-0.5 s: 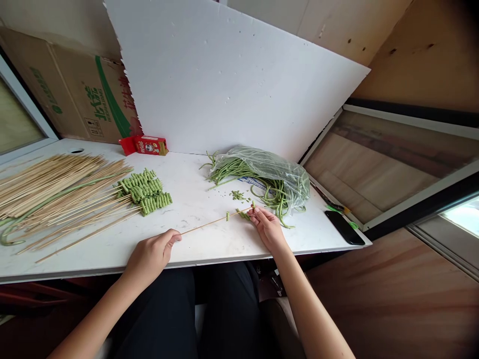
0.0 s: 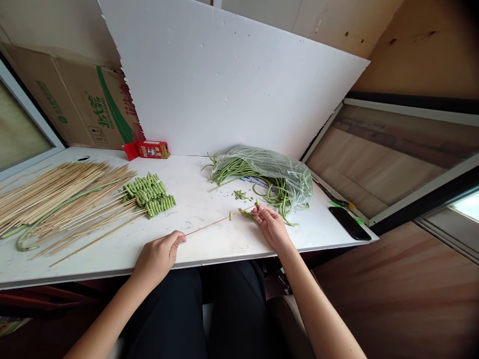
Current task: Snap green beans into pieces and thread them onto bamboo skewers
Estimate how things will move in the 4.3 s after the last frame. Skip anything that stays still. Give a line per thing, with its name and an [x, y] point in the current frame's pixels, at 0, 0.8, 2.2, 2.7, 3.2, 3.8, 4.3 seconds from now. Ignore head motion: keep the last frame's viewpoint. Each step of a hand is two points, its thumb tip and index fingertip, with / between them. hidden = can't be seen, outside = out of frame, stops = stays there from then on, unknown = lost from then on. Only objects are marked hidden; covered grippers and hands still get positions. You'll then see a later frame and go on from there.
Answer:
green bean piece: [257, 205] [257, 206] [259, 206] [255, 208] [236, 217] [232, 212] [233, 214]
left hand: [178, 239]/[183, 242] [178, 239]/[183, 243] [172, 243]/[180, 247] [170, 245]/[179, 246] [172, 243]/[181, 247] [176, 238]/[179, 245] [178, 238]/[180, 244]
right hand: [261, 207]/[256, 207] [260, 208]/[257, 210] [260, 206]/[257, 208] [258, 207]/[254, 209] [236, 218]/[236, 222] [251, 210]/[249, 208] [254, 216]/[254, 217]

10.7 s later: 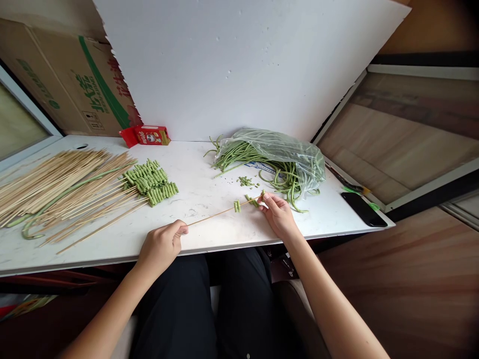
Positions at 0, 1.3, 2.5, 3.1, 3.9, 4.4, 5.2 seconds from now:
green bean piece: [262, 195] [246, 201] [241, 203] stops
right hand: [265, 195]/[261, 199] [247, 203]/[243, 207] [268, 194]/[267, 193] stops

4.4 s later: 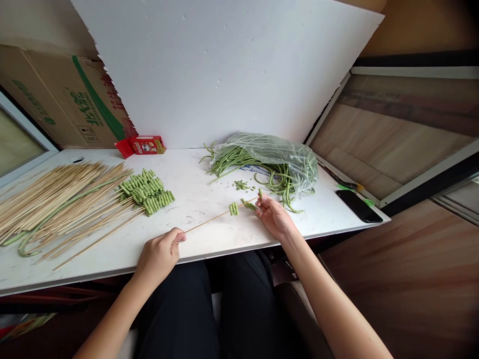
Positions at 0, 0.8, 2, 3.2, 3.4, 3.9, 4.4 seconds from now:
green bean piece: [260, 194] [259, 195] [240, 205] stops
right hand: [262, 197]/[260, 196] [262, 195]/[259, 195] [244, 205]/[242, 208] [262, 195]/[258, 194] [265, 193]/[259, 193] [263, 196]/[257, 197] [262, 196]/[257, 197]

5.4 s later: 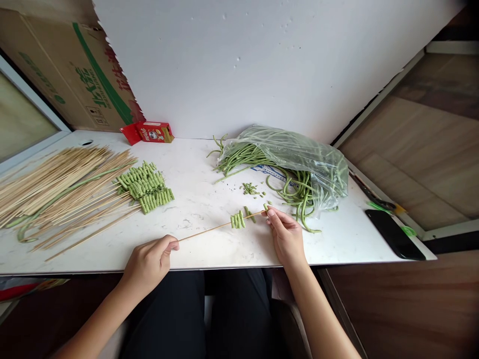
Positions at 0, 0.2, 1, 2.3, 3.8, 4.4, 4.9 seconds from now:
green bean piece: [266, 207] [267, 207] [269, 207] hidden [268, 211] [268, 210] [261, 215]

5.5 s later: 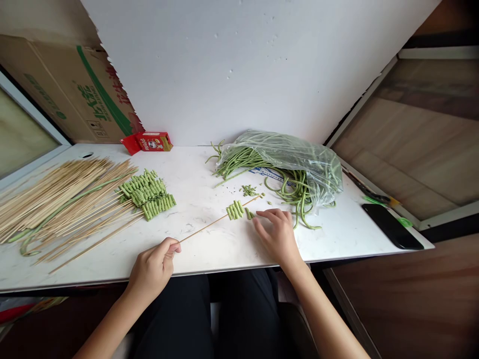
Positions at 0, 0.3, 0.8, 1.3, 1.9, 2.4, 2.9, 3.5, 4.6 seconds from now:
bamboo skewer: [220, 218] [222, 221] [224, 226] stops
green bean piece: [229, 213] [231, 216] [234, 222] stops
green bean piece: [232, 211] [234, 214] [236, 221] stops
green bean piece: [235, 210] [237, 213] [239, 219] stops
green bean piece: [238, 209] [240, 212] [242, 218] stops
green bean piece: [241, 207] [243, 210] [245, 216] stops
green bean piece: [252, 214] [258, 212] [271, 205] [267, 206] [267, 206] [267, 205] [268, 206] [268, 206] hidden
right hand: [256, 218]/[255, 214] [259, 215]/[258, 214] [274, 207]/[268, 204] [271, 209]/[264, 209] stops

